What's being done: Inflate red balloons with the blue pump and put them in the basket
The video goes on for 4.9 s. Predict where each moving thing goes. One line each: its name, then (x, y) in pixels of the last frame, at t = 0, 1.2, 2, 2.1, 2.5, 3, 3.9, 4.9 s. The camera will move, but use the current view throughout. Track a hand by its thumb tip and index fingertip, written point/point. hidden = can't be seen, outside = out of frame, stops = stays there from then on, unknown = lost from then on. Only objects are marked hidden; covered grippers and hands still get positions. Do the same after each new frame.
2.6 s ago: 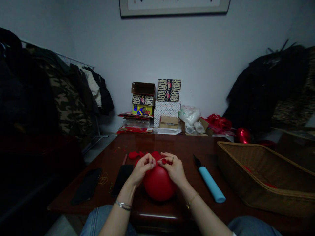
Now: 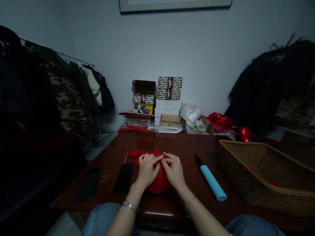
left hand: (157, 164)/(163, 157) (158, 158)/(156, 156) (158, 158)/(161, 156) (159, 159)/(161, 156) (158, 158)/(161, 156) (159, 158)/(162, 159) (159, 158)/(162, 159) (161, 160)/(162, 163)

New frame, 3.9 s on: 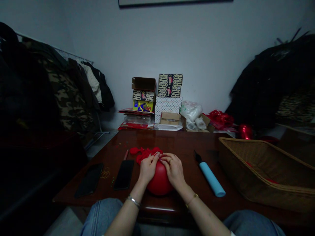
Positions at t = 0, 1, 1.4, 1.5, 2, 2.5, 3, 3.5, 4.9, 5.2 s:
red balloon: (160, 178) (162, 177) (166, 181) (166, 177) (171, 167) (196, 150) (220, 147) (243, 146) (273, 162) (274, 166)
left hand: (158, 155)/(162, 156) (160, 157)/(162, 160) (160, 156)/(163, 157) (160, 155)/(164, 155) (171, 148)/(174, 146) (197, 145)/(199, 142) (223, 144)/(228, 139) (256, 152)/(263, 142) (251, 158)/(249, 141) (231, 157)/(230, 139)
right hand: (164, 160)/(160, 160) (166, 153)/(166, 158) (171, 148)/(169, 153) (173, 149)/(171, 152) (171, 171)/(179, 148) (198, 161)/(209, 143) (223, 156)/(238, 141) (249, 158)/(271, 143) (258, 157)/(278, 146) (240, 155)/(252, 144)

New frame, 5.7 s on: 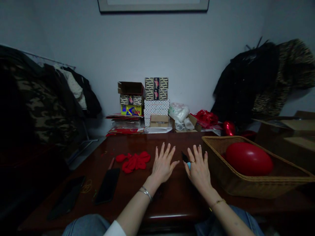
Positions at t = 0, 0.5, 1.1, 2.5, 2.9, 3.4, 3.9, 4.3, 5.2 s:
red balloon: hidden hidden hidden (147, 175) (152, 177) (155, 176) (160, 180) (156, 177) (150, 167)
blue hand pump: (190, 167) (190, 167) (190, 167) (190, 167) (190, 167) (190, 167) (190, 167) (190, 167) (194, 176)
right hand: (186, 161)/(188, 149) (177, 165)/(177, 153) (178, 170)/(179, 158) unknown

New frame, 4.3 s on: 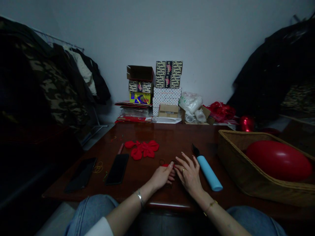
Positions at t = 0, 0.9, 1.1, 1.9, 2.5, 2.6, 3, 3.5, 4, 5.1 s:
red balloon: (166, 167) (160, 156) (158, 153) (145, 148) (149, 148) (150, 148) (152, 152) (148, 150) (141, 149) (129, 140)
blue hand pump: (208, 170) (207, 170) (206, 169) (177, 169) (175, 169) (175, 169) (175, 170) (172, 170) (167, 174) (166, 177)
left hand: (172, 162)/(175, 173) (161, 154)/(160, 150) (157, 152)/(157, 149) (145, 145)/(145, 142) (152, 147)/(153, 145) (151, 146)/(154, 145) (153, 148)/(158, 148) (151, 146)/(157, 147) (146, 144)/(150, 151) (136, 141)/(141, 145)
right hand: (177, 168)/(174, 167) (200, 163)/(203, 153) (202, 169)/(204, 158) (184, 176)/(177, 161) (181, 177)/(175, 161) (181, 178)/(175, 161) (179, 178)/(175, 161) (178, 180)/(173, 162) (172, 184)/(169, 165) (169, 186)/(168, 167)

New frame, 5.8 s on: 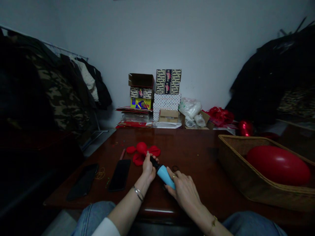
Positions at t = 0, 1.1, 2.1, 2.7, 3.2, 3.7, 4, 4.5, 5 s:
red balloon: (142, 148) (134, 148) (144, 148) (141, 149) (137, 149) (141, 149) (144, 150) (143, 149) (135, 148)
blue hand pump: (166, 177) (171, 187) (169, 179) (166, 179) (176, 193) (176, 189) (172, 185) (168, 181) (177, 195)
left hand: (149, 151)/(152, 155) (141, 149)/(142, 153) (151, 152)/(154, 157) (149, 151)/(151, 155) (146, 149)/(148, 152) unknown
right hand: (169, 185)/(167, 167) (175, 198)/(171, 177) (173, 188)/(170, 171) (170, 189)/(167, 171) (180, 203)/(176, 182) (180, 199)/(176, 180) (176, 193)/(172, 175) (172, 190)/(168, 172) (181, 205)/(176, 183)

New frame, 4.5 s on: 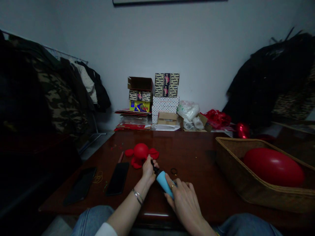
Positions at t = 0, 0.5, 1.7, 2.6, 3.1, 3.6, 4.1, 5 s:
red balloon: (141, 151) (133, 150) (144, 151) (137, 141) (141, 145) (145, 147) stops
blue hand pump: (166, 184) (175, 198) (165, 179) (171, 186) (171, 183) (165, 174) (166, 178) (172, 182)
left hand: (151, 154)/(152, 160) (145, 151)/(145, 155) (154, 154)/(154, 159) (146, 143)/(146, 148) (149, 147)/(150, 151) (155, 150)/(155, 153) (151, 149)/(151, 153) (152, 151)/(153, 154)
right hand: (170, 192)/(166, 175) (179, 208)/(174, 186) (169, 187)/(166, 171) (175, 196)/(171, 178) (174, 191)/(171, 174) (168, 180)/(166, 165) (169, 187)/(166, 170) (175, 191)/(172, 174)

